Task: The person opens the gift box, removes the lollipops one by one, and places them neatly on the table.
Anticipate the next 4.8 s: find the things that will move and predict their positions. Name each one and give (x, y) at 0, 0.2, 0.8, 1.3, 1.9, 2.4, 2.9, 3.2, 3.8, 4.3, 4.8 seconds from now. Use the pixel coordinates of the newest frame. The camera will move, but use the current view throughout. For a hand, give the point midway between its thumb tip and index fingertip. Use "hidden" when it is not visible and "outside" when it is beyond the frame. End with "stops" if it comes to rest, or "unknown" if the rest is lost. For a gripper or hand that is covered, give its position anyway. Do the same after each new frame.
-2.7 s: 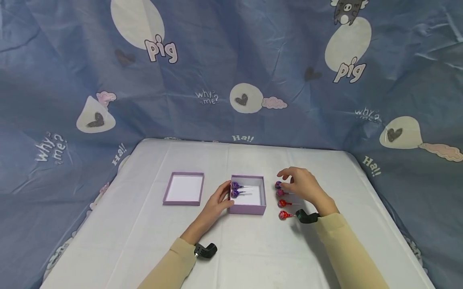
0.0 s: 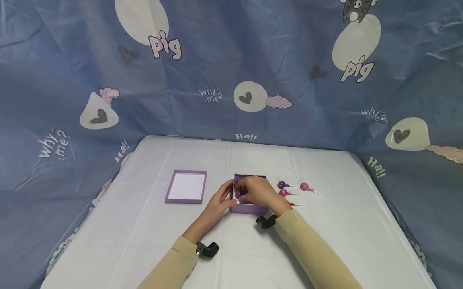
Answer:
purple lollipop: (239, 193) (239, 192) (240, 190) (241, 186) (249, 185) (257, 185) (268, 186) (276, 187) (290, 188) (303, 192) (309, 198)
right hand: (233, 195) (233, 195) (234, 192) (235, 187) (242, 186) (250, 186) (261, 187) (269, 189) (284, 190) (297, 193) (303, 199)

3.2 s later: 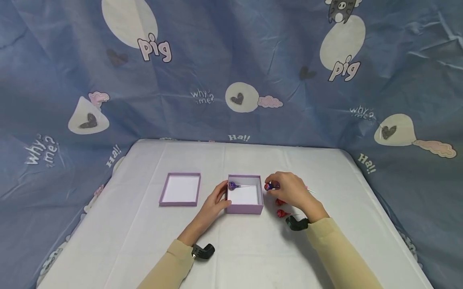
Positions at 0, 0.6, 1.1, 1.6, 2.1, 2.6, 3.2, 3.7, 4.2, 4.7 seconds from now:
purple lollipop: (270, 186) (283, 187) (297, 190) (302, 196) stops
right hand: (262, 188) (278, 189) (290, 192) (296, 197) (296, 196) (296, 194) (297, 186) (284, 181) (270, 176) (254, 173)

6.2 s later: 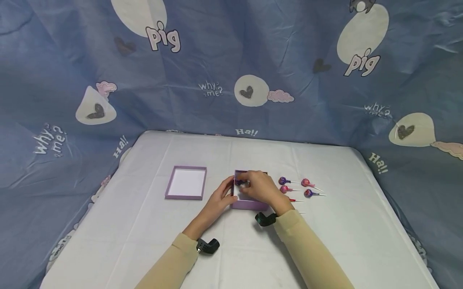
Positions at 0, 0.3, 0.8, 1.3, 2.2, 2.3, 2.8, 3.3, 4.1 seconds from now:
purple lollipop: (239, 182) (239, 183) (240, 184) (240, 187) (240, 186) (240, 186) (240, 186) (240, 184) (254, 179)
right hand: (233, 185) (234, 184) (234, 185) (235, 188) (233, 187) (233, 187) (232, 188) (233, 186) (246, 180)

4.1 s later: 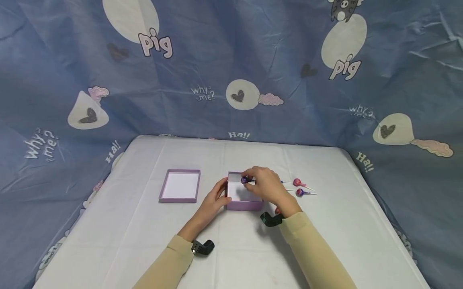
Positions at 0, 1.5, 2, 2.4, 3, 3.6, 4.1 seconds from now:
purple lollipop: (247, 180) (285, 177) (293, 183) (300, 190) (305, 198) (304, 203) (304, 203)
right hand: (239, 181) (277, 178) (286, 185) (292, 191) (297, 199) (297, 204) (297, 204)

